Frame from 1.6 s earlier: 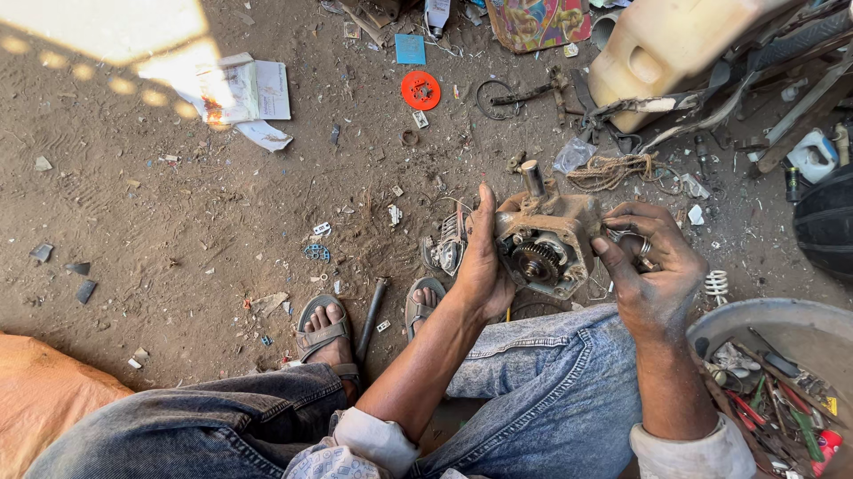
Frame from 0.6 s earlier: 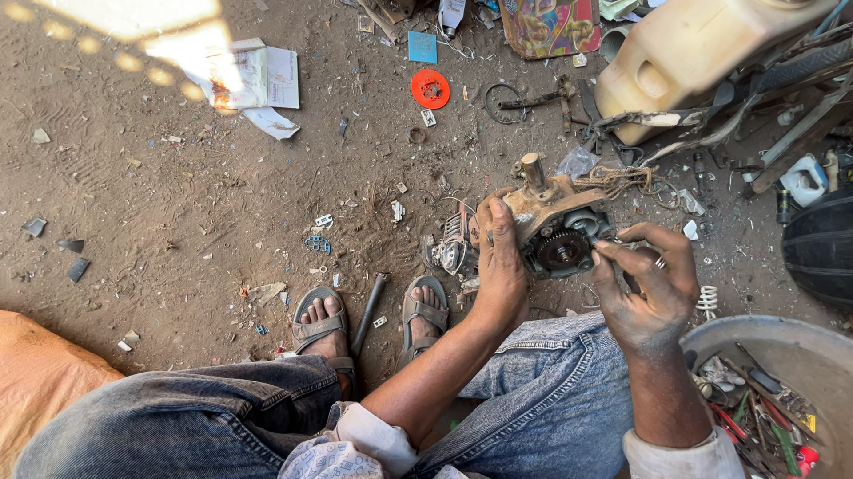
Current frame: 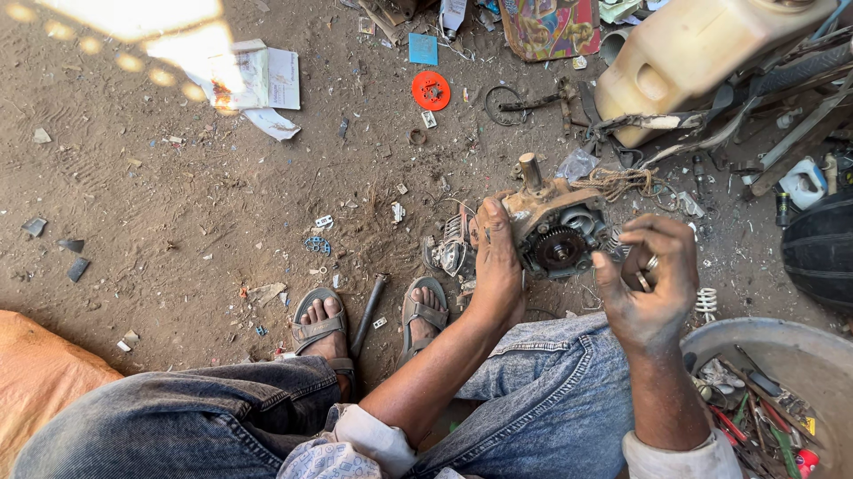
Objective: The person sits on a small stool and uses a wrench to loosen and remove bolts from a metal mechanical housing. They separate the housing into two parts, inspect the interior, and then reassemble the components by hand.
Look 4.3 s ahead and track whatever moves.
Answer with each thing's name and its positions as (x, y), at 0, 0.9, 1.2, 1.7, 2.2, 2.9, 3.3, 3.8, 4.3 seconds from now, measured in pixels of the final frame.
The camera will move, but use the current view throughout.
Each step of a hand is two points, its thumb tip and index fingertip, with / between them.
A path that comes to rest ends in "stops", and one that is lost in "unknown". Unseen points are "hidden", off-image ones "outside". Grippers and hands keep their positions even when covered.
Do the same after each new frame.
small gearbox housing with gear and shaft: (556, 229) (537, 222) (525, 218) (536, 233) (534, 234) (520, 232) (522, 236) (541, 247) (613, 212)
small steel wrench: (644, 279) hidden hidden (618, 283) (625, 284) (634, 287) hidden hidden hidden
left hand: (487, 209)/(493, 198) (469, 199)/(531, 194) (463, 206)/(531, 196) (503, 227)/(553, 226) (509, 227)/(554, 226) (501, 227)/(544, 223) (476, 218)/(538, 219) (500, 206)/(524, 203) (490, 193)/(460, 181)
right hand: (595, 251)/(626, 239) (594, 256)/(594, 219) (555, 289)/(576, 228) (557, 274)/(577, 241) (567, 275)/(573, 254) (600, 266)/(600, 250) (612, 253)/(609, 216) (566, 276)/(587, 209) (600, 251)/(661, 185)

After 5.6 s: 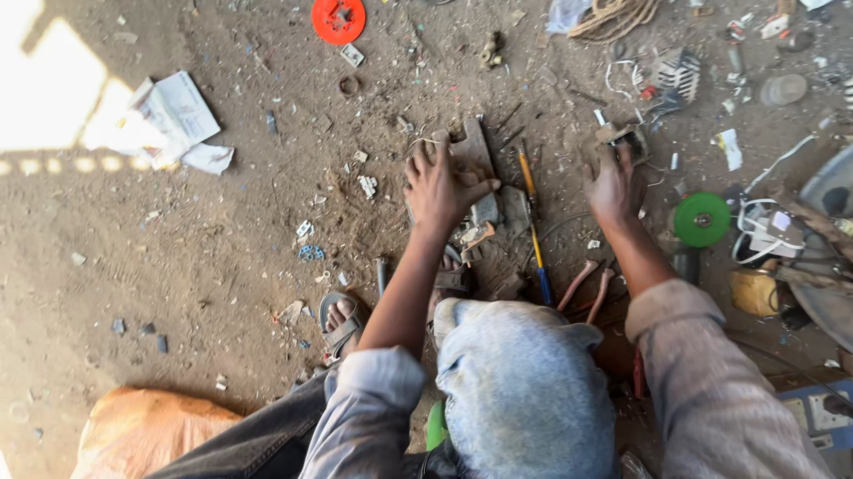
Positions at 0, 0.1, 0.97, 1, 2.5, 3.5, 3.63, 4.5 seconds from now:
small gearbox housing with gear and shaft: (622, 144) (609, 172) stops
red and grey metal engine housing: (477, 202) (472, 203) (382, 242) (380, 244) (352, 265) stops
left hand: (493, 188)/(441, 133) (481, 191)/(440, 149) (368, 239)/(348, 210) (368, 240)/(348, 211) (396, 247)/(356, 214) stops
right hand: (586, 168)/(601, 145) (570, 177)/(582, 156) (433, 242)/(430, 213) (434, 238)/(430, 214) (434, 259)/(441, 240) stops

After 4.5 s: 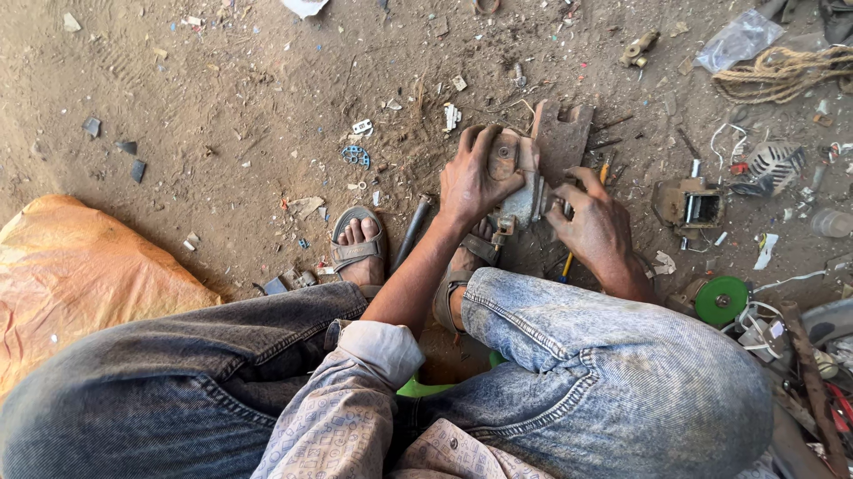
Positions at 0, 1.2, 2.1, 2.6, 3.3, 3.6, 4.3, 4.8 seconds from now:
red and grey metal engine housing: (516, 180) (479, 166) (484, 165) (487, 168) (422, 173) (416, 169) (463, 184) (466, 198)
small steel wrench: (566, 209) hidden hidden hidden (559, 221) (543, 235) (562, 221) (516, 224)
left hand: (522, 182)/(495, 124) (447, 141)/(432, 112) (436, 142)/(426, 111) (444, 144)/(429, 111) (388, 153)/(382, 134) (394, 158)/(385, 137) (446, 149)/(423, 122) (460, 150)/(430, 144)
right hand: (550, 212)/(560, 197) (570, 217)/(570, 206) (510, 223)/(521, 207) (515, 229)/(524, 211) (547, 224)/(544, 201) (548, 233)/(544, 212) (569, 220)/(566, 214) (514, 236)/(507, 239)

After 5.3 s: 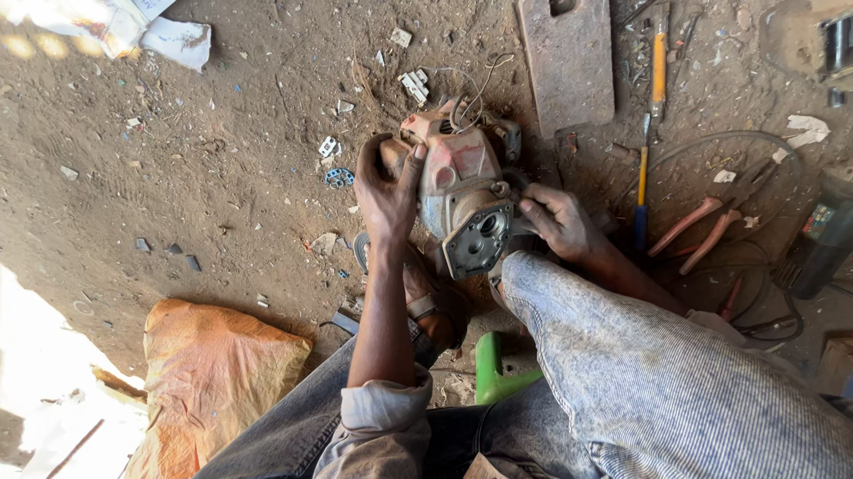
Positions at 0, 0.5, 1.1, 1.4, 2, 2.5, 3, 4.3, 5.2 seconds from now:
red and grey metal engine housing: (462, 184) (461, 182) (484, 184) (480, 174) (475, 172) (479, 181) (475, 175) (481, 182) (479, 182)
small steel wrench: (525, 202) (518, 190) (525, 185) (536, 186) (517, 201) (520, 200) (523, 199) (520, 193) (517, 221)
left hand: (423, 150)/(391, 137) (420, 146)/(391, 130) (477, 120)/(444, 102) (458, 111)/(433, 108) (452, 115)/(428, 109) (465, 122)/(434, 114) (453, 115)/(428, 110) (462, 126)/(432, 122) (463, 126)/(432, 122)
right hand: (522, 205)/(524, 215) (516, 197)/(522, 202) (550, 183)/(560, 185) (543, 192)/(544, 190) (516, 206)/(520, 219) (532, 155)/(541, 163) (534, 206)/(533, 212) (526, 188)/(531, 188) (521, 232)/(516, 226)

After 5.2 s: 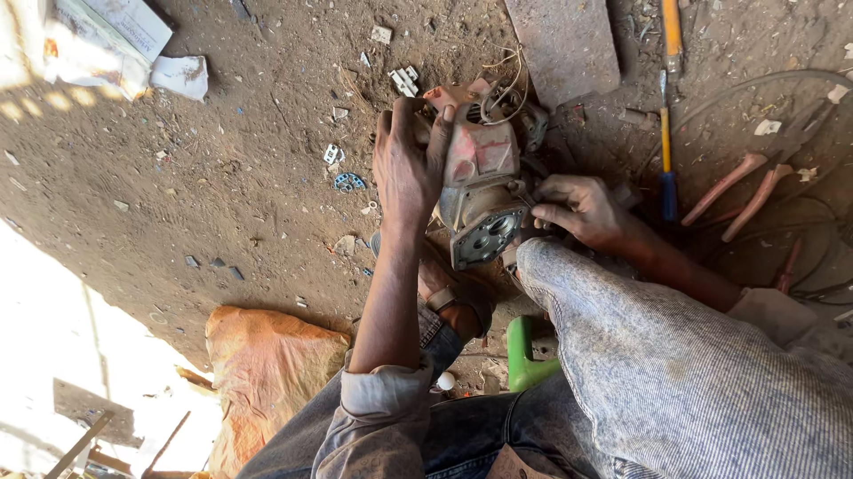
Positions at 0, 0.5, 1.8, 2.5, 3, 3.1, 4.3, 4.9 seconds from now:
red and grey metal engine housing: (480, 169) (480, 172) (483, 167) (487, 171) (467, 173) (456, 167) (453, 162) (453, 156)
small steel wrench: (533, 202) (536, 188) (532, 195) (529, 163) (542, 183) (537, 167) (502, 148) (506, 144)
left hand: (453, 112)/(423, 111) (450, 113)/(424, 107) (455, 112)/(422, 104) (462, 110)/(426, 102) (426, 129)/(393, 117) (414, 130)/(376, 126) (423, 162)/(379, 136) (432, 169)/(384, 137)
right hand: (538, 213)/(533, 207) (539, 199)/(532, 186) (532, 210)/(527, 202) (536, 167)/(535, 158) (538, 213)/(531, 184) (536, 192)/(527, 173) (530, 162)/(532, 165) (527, 168)/(525, 142)

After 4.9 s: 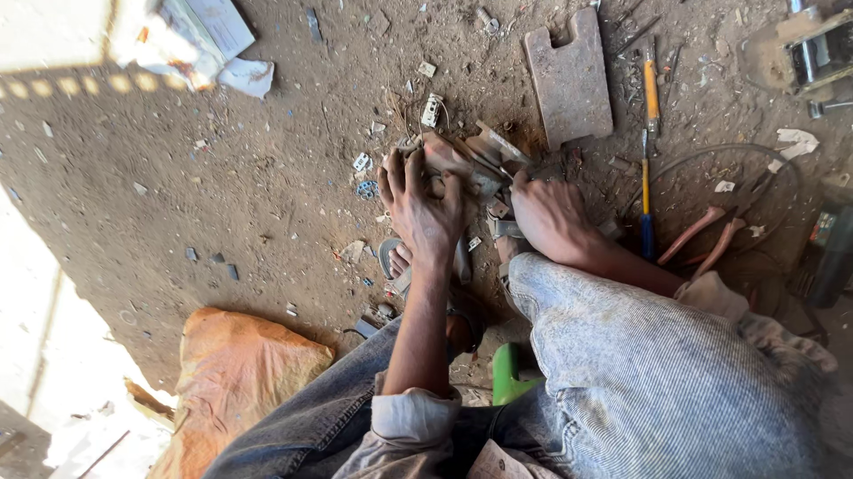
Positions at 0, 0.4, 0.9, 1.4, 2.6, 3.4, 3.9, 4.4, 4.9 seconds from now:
small steel wrench: (507, 173) (510, 177) (512, 174) (523, 186) (522, 186) (517, 177) (526, 184) (510, 177) (542, 188)
right hand: (523, 193)/(522, 173) (527, 194)/(531, 192) (521, 193)/(526, 186) (536, 200)/(541, 205) (530, 197)/(542, 212) (522, 185)/(522, 162) (539, 198)/(543, 195) (531, 183)/(525, 168) (554, 200)/(554, 192)

